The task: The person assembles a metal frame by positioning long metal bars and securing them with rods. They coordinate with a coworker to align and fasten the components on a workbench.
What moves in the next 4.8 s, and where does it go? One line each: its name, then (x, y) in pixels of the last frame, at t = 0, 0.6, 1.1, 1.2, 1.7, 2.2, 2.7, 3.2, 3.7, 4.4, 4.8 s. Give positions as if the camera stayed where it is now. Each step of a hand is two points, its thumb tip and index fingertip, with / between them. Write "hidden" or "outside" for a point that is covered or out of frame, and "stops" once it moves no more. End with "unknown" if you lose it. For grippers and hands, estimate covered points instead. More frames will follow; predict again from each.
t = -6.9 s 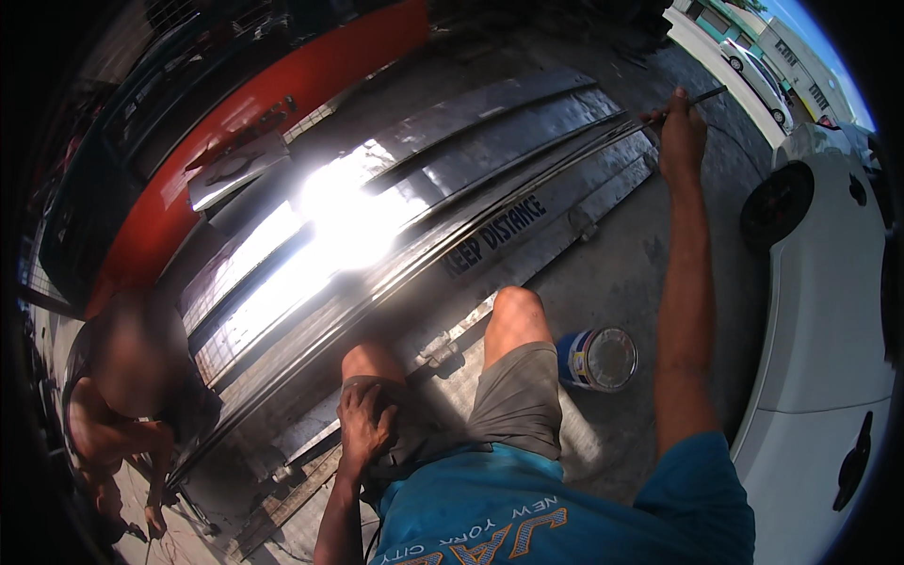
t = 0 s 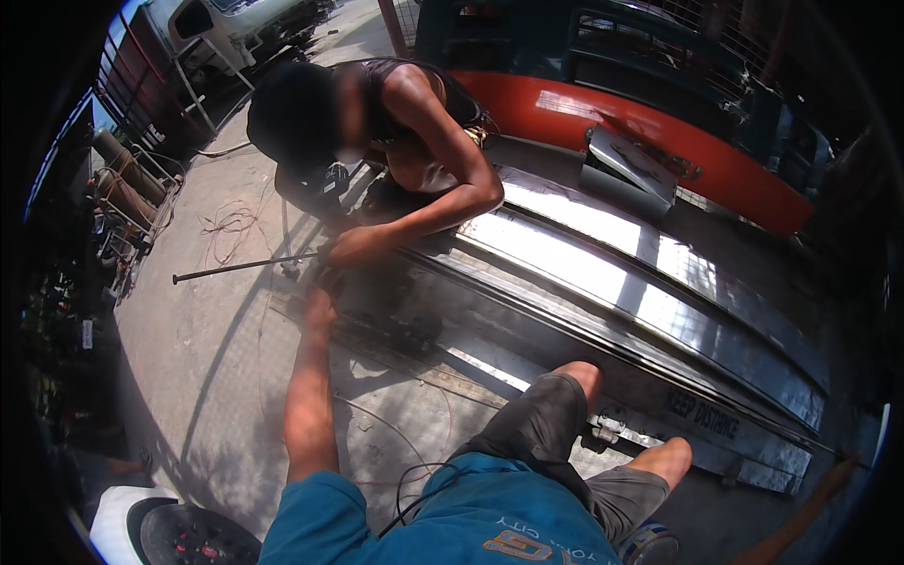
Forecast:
short steel rod: (845, 459) (837, 451) (838, 462) (837, 463) (846, 447) (850, 431) (838, 436) (845, 437) stops
long steel lever rod: (254, 264) (254, 264) (300, 236) (301, 239) (284, 245) (299, 255) (324, 272) (327, 270) (363, 287) (452, 335) (452, 335)
left hand: (331, 275)/(328, 259) (361, 262)/(376, 244) (178, 261)/(209, 207) (191, 236)/(202, 200) (178, 250)/(189, 220) unknown

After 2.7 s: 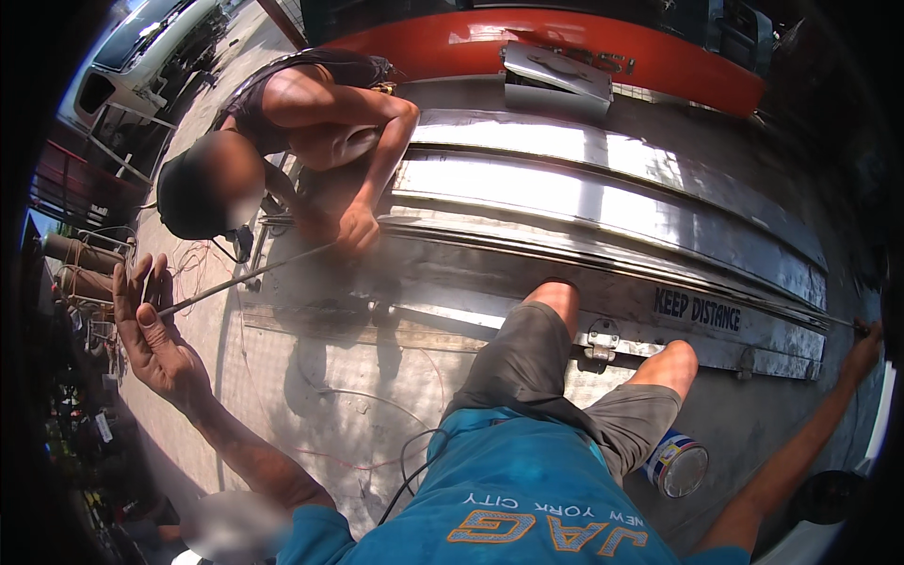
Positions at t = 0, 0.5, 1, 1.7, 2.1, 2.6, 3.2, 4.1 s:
short steel rod: (853, 325) (861, 325) (863, 325) (864, 322) (862, 323) (861, 331) (857, 328) (838, 304)
long steel lever rod: (254, 275) (251, 273) (280, 278) (375, 298) stops
left hand: (142, 303)/(128, 265) (143, 305)/(148, 271) (158, 289)/(158, 253) (287, 290)/(300, 287) (398, 312)/(400, 313) (419, 315)/(416, 313) (404, 318)/(400, 310) (441, 227)/(451, 252)

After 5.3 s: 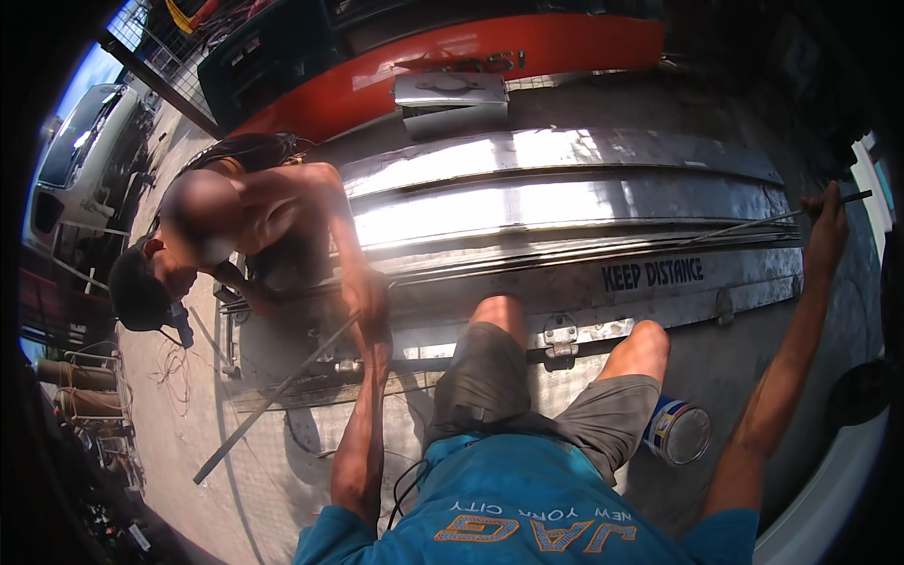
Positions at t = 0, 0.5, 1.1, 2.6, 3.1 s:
short steel rod: (788, 215) (784, 215) (770, 212) (814, 218) (812, 215)
long steel lever rod: (299, 373) (278, 365) (296, 360) (307, 353) (307, 353)
left hand: (359, 246)/(374, 245) (342, 319)/(335, 309) (292, 363)/(304, 364) (419, 408)/(409, 407) (420, 412)/(406, 405)
right hand: (829, 185)/(817, 194) (829, 189)/(818, 195) (823, 181)/(810, 192) (833, 198)/(819, 215) (835, 190)/(815, 206)

